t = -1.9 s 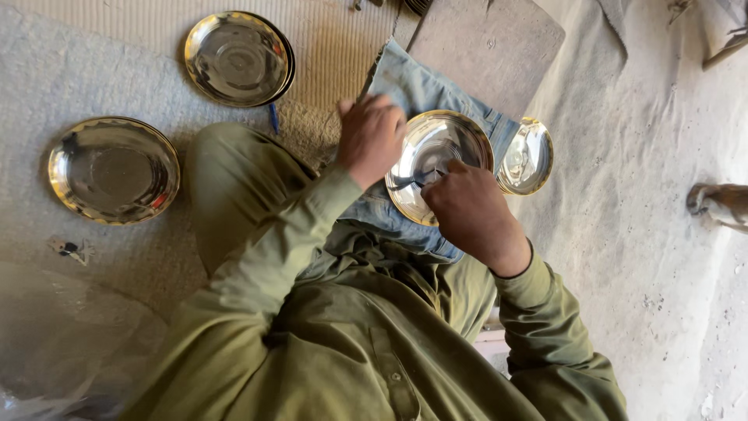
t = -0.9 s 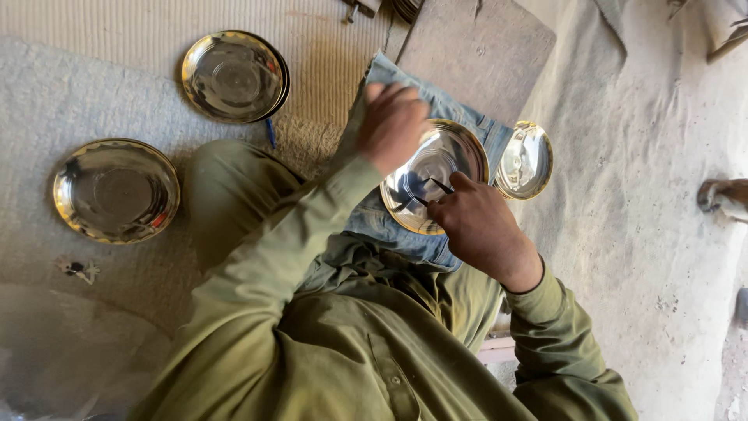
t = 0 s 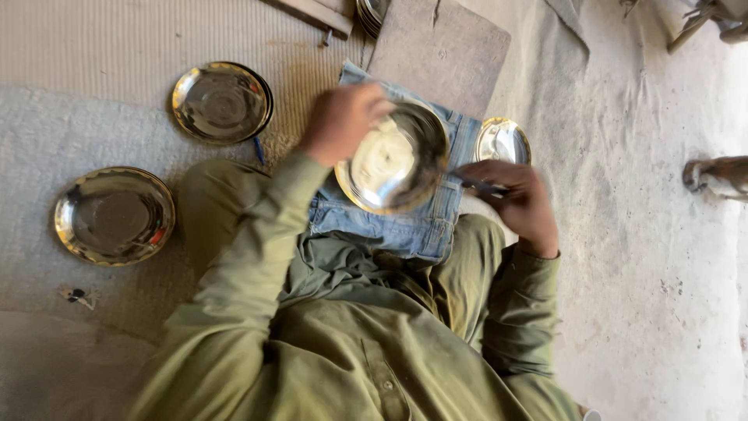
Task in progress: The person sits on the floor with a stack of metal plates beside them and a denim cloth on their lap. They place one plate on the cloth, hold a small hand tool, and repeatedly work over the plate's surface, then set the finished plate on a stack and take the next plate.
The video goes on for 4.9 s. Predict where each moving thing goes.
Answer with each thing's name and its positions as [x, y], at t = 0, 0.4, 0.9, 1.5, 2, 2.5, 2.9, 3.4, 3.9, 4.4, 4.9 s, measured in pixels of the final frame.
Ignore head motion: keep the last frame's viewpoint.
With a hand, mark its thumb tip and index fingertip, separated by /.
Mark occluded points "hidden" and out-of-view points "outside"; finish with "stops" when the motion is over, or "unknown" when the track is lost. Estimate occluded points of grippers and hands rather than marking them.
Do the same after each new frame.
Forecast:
gold-rimmed steel plate: [392, 156] [228, 101] [226, 99] [219, 106] stops
gold-rimmed steel plate: [503, 147] [503, 147] [509, 156] [522, 172] [420, 170] [406, 171] [401, 168] [398, 167] stops
dark two-pronged metal divider: [482, 185] [538, 193] [539, 190] [532, 249] [488, 211] [461, 195] [431, 191] stops
left hand: [389, 107]/[378, 108] [218, 125]/[199, 106] [256, 121]/[247, 122] [341, 135]/[333, 128] [368, 159]/[369, 148] [407, 170]/[388, 115] [413, 191]/[386, 118] stops
right hand: [465, 192]/[461, 179] [524, 180]/[525, 194] [514, 186]/[524, 190] [536, 222]/[544, 236] [464, 200]/[513, 192] [443, 205]/[470, 179] [426, 209]/[441, 177] stops

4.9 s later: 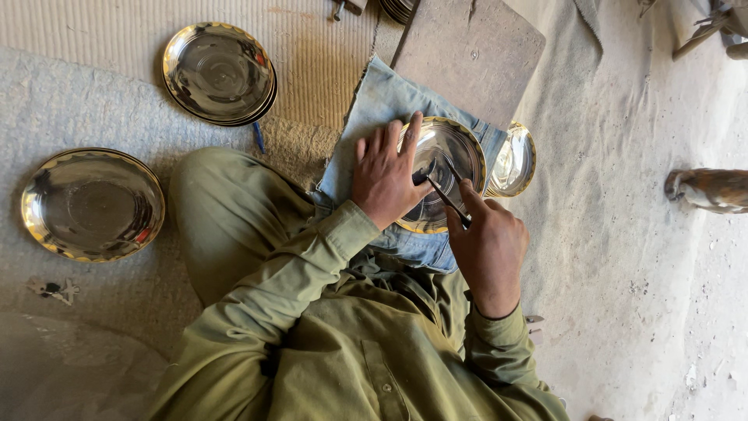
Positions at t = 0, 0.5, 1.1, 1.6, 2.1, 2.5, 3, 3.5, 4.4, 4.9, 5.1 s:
gold-rimmed steel plate: [431, 174] [430, 175] [427, 186] [427, 185] [430, 183] [428, 184] [432, 183] [426, 179] [220, 77] stops
gold-rimmed steel plate: [510, 159] [510, 159] [510, 159] [510, 159] [510, 159] [510, 159] [510, 159] [510, 159] [504, 156] [547, 169] [447, 161]
dark two-pronged metal divider: [452, 194] [447, 171] [418, 194] [418, 192] [426, 200] [432, 204] [435, 201] [446, 202] [527, 185] [597, 228] [529, 193]
left hand: [435, 188]/[415, 109] [427, 177]/[410, 113] [402, 132]/[393, 140] [382, 161]/[373, 168] [377, 168]/[369, 172] [377, 182]/[362, 184] [393, 142]/[387, 139] [447, 122]/[435, 115] [238, 105]/[224, 94] [256, 100]/[255, 102] [310, 111]/[306, 109]
right hand: [447, 211]/[463, 179] [457, 180]/[447, 160] [434, 215]/[432, 217] [433, 214]/[431, 217] [444, 226]/[435, 225] [448, 229]/[433, 225] [451, 229]/[441, 227] [461, 219]/[449, 209] [505, 176]/[518, 190] [561, 208]/[584, 212] [490, 193]/[540, 185]

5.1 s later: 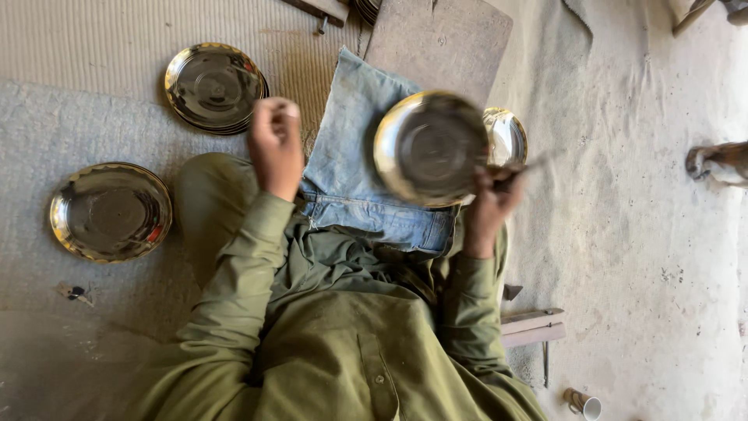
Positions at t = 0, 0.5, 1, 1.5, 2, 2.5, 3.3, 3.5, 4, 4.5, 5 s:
gold-rimmed steel plate: [431, 149] [412, 158] [413, 161] [413, 162] [412, 160] [412, 159] [411, 164] [413, 166] stops
dark two-pronged metal divider: [518, 173] [475, 179] [439, 179] [438, 177] [433, 173] [404, 149] [398, 171] [406, 178] [414, 183] [417, 182] [422, 181]
left hand: [291, 109]/[289, 109] [408, 155]/[390, 100] [418, 175]/[388, 101] [416, 177]/[390, 104] [416, 173]/[390, 103] [369, 180]/[353, 180] [368, 161]/[357, 164] [385, 130]/[374, 133] [411, 115]/[394, 115] [428, 112]/[413, 109] [443, 121]/[432, 108]
right hand: [480, 178]/[528, 163] [455, 186]/[483, 160] [432, 198]/[448, 163] [431, 195]/[444, 161] [428, 189]/[434, 157] [422, 144]/[421, 138] [409, 192]/[408, 193] [421, 203]/[417, 204] [432, 205]/[421, 202] [437, 207]/[427, 207] [445, 205]/[420, 201]

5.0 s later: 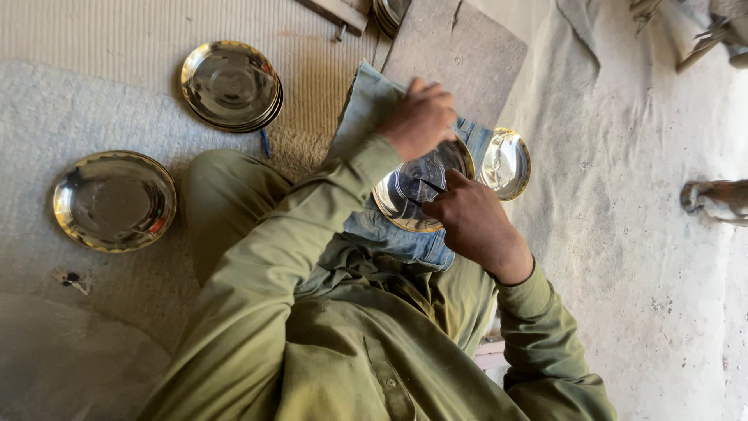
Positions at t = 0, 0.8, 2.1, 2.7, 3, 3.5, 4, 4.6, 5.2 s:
gold-rimmed steel plate: [423, 180] [247, 85] [225, 79] stops
gold-rimmed steel plate: [503, 164] [503, 164] [414, 169] [420, 176] [419, 175] [419, 173] [415, 168] [419, 177] [422, 178]
dark two-pronged metal divider: [429, 195] [534, 200] [473, 184] [437, 189] [437, 188] [432, 180] [384, 164] [409, 187] [419, 192]
left hand: [452, 138]/[442, 124] [225, 108]/[215, 94] [387, 151]/[376, 122] [420, 188]/[394, 113] [421, 187]/[395, 112] [421, 184]/[396, 112] [368, 183]/[358, 186] [378, 162]/[368, 169] [393, 137]/[386, 145]
right hand: [450, 220]/[425, 214] [521, 184]/[519, 199] [452, 182]/[471, 193] [432, 206]/[450, 173] [431, 203]/[449, 174] [431, 192]/[433, 167] [408, 171]/[409, 178] [424, 210]/[423, 213] [433, 214]/[430, 218]

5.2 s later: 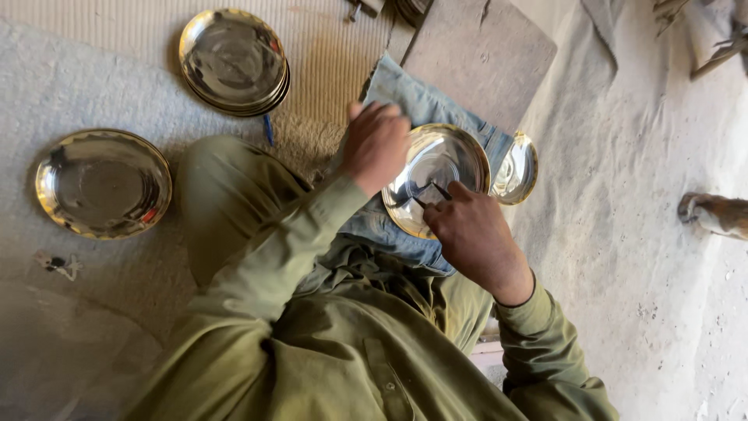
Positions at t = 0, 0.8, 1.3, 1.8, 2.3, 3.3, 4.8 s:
gold-rimmed steel plate: [435, 180] [437, 181] [344, 92] [236, 59] stops
gold-rimmed steel plate: [513, 167] [513, 167] [513, 167] [513, 167] [532, 197] [434, 176] [431, 176]
dark two-pronged metal divider: [432, 198] [439, 199] [570, 203] [534, 201] [582, 234] [479, 203] [454, 197]
left hand: [407, 134]/[399, 143] [479, 156]/[471, 145] [283, 44]/[280, 38] [251, 88]/[246, 79] [270, 89]/[274, 94] [433, 182]/[423, 111] [433, 190]/[425, 114]
right hand: [445, 221]/[443, 225] [463, 226]/[441, 222] [573, 196]/[566, 184] [512, 178]/[519, 200] [562, 208]/[559, 214] [462, 214]/[489, 188] [447, 217]/[464, 184]

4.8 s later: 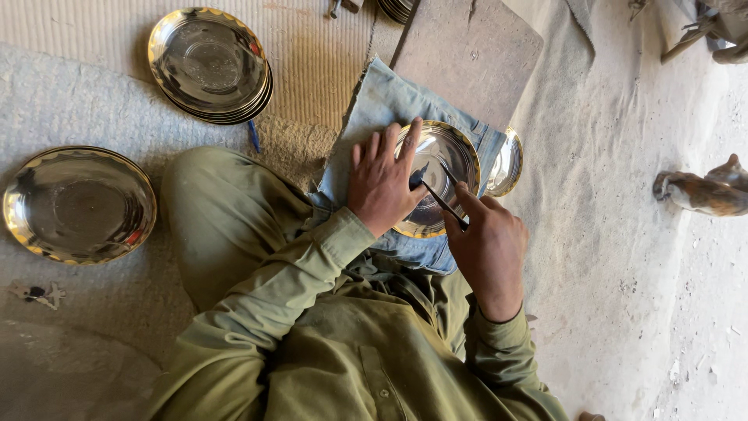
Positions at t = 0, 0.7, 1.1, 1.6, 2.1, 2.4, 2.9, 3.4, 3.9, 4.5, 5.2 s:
gold-rimmed steel plate: [425, 178] [430, 178] [424, 183] [425, 181] [428, 182] [430, 183] [429, 180] [427, 179] [379, 142] [216, 68] [209, 68]
gold-rimmed steel plate: [500, 163] [500, 163] [500, 163] [500, 163] [500, 163] [500, 163] [500, 163] [500, 163] [500, 163] [500, 163] [544, 161]
dark two-pronged metal divider: [448, 196] [435, 169] [399, 190] [400, 189] [428, 200] [430, 199] [432, 200] [432, 195] [553, 187] [511, 179] [591, 233]
left hand: [425, 190]/[415, 115] [400, 170]/[384, 132] [389, 139]/[381, 147] [375, 181]/[367, 184] [379, 184]/[363, 187] [427, 122]/[420, 118] [448, 130]/[435, 125] [438, 124]/[426, 117] [362, 84]/[350, 75] [228, 88]/[203, 79] [296, 73]/[288, 70]
right hand: [442, 216]/[458, 183] [453, 170]/[450, 161] [430, 202]/[429, 209] [428, 210]/[426, 213] [447, 223]/[434, 221] [451, 224]/[436, 221] [451, 226]/[437, 223] [458, 223]/[435, 220] [546, 188]/[551, 171] [494, 174]/[501, 189] [544, 215]/[570, 218]

